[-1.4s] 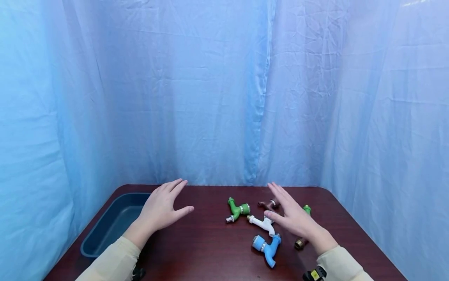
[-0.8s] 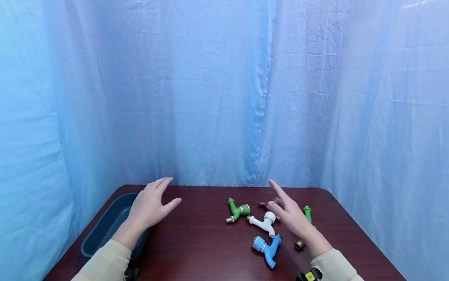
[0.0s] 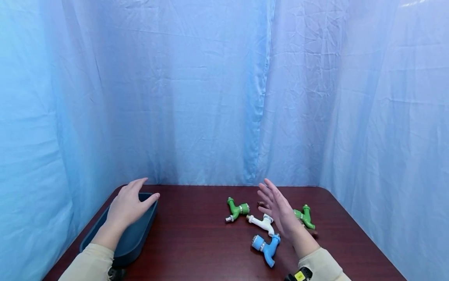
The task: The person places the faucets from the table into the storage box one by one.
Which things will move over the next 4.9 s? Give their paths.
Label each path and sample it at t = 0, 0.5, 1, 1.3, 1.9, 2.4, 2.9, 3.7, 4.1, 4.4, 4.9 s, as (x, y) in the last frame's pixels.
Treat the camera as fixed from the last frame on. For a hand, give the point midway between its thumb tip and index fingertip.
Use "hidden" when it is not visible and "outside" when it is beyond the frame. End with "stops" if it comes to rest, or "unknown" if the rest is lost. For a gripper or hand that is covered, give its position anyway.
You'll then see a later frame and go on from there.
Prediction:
dark teal storage box: (120, 226) (120, 226) (120, 226) (120, 226) (120, 226) (120, 226) (122, 226) (126, 226) (132, 226) (139, 225) (149, 225)
left hand: (157, 185) (144, 188) (131, 193) (125, 195) (120, 201) (115, 207) (117, 211) (120, 211) (127, 210) (133, 210) (142, 210)
right hand: (272, 184) (266, 185) (257, 188) (251, 189) (238, 193) (231, 197) (227, 199) (231, 198) (236, 197) (238, 197) unknown

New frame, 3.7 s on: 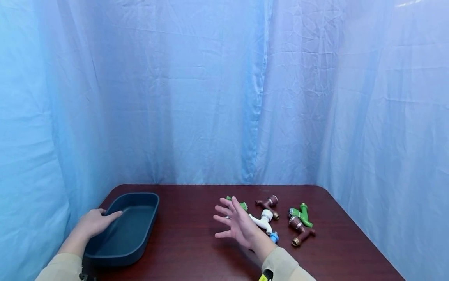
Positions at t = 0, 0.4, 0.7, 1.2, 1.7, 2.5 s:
dark teal storage box: (124, 226) (130, 226) (137, 225) (147, 225) (157, 225) (170, 225)
left hand: (118, 211) (124, 210) (131, 210) (140, 210) (150, 209) (162, 209)

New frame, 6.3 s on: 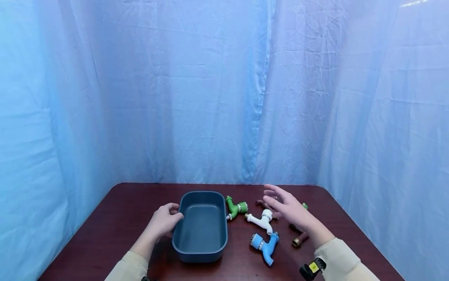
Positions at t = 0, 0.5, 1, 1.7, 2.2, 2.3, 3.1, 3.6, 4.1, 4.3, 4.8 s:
blue faucet: (267, 247) (267, 247) (267, 247) (267, 247) (265, 246) (265, 246) (264, 245) (264, 240) (264, 232) (263, 228) (256, 222)
right hand: (267, 191) (259, 208) (255, 221) (254, 233) (255, 241) (255, 241) (254, 238) (254, 232) (255, 223) (255, 220) (248, 214)

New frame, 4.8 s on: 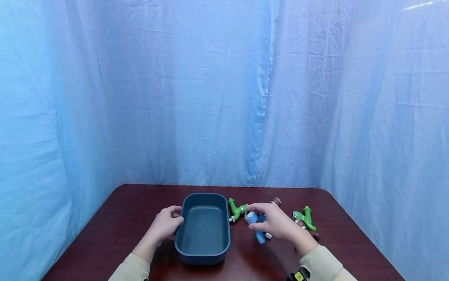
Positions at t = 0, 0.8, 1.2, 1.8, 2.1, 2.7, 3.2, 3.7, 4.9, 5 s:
blue faucet: (259, 224) (241, 216) (234, 214) (220, 216) (214, 220) (205, 229) (198, 236) (196, 243) stops
right hand: (250, 216) (235, 209) (226, 208) (212, 211) (206, 214) (197, 224) (193, 231) (193, 230) (213, 207) (216, 206)

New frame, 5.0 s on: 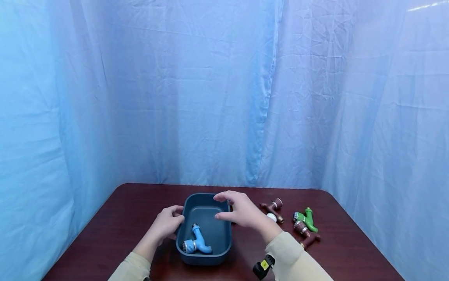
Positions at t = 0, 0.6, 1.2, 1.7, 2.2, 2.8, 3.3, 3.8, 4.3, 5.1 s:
white faucet: (270, 219) (270, 219) (270, 219) (270, 219) (270, 219) (270, 219) (270, 219) (266, 225) (263, 227) (262, 227)
right hand: (218, 206) (235, 198) (250, 194) (259, 196) (266, 200) (270, 208) (271, 215) (270, 218) (268, 223) (268, 226)

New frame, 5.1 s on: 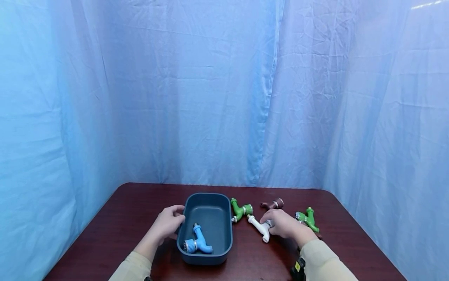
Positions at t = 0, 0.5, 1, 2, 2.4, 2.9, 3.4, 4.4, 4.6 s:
white faucet: (262, 227) (263, 228) (263, 225) (259, 215) (255, 212) (249, 209) (239, 208) (222, 209) hidden
right hand: (269, 226) (269, 226) (270, 223) (265, 213) (261, 211) (254, 208) (245, 207) (229, 207) unknown

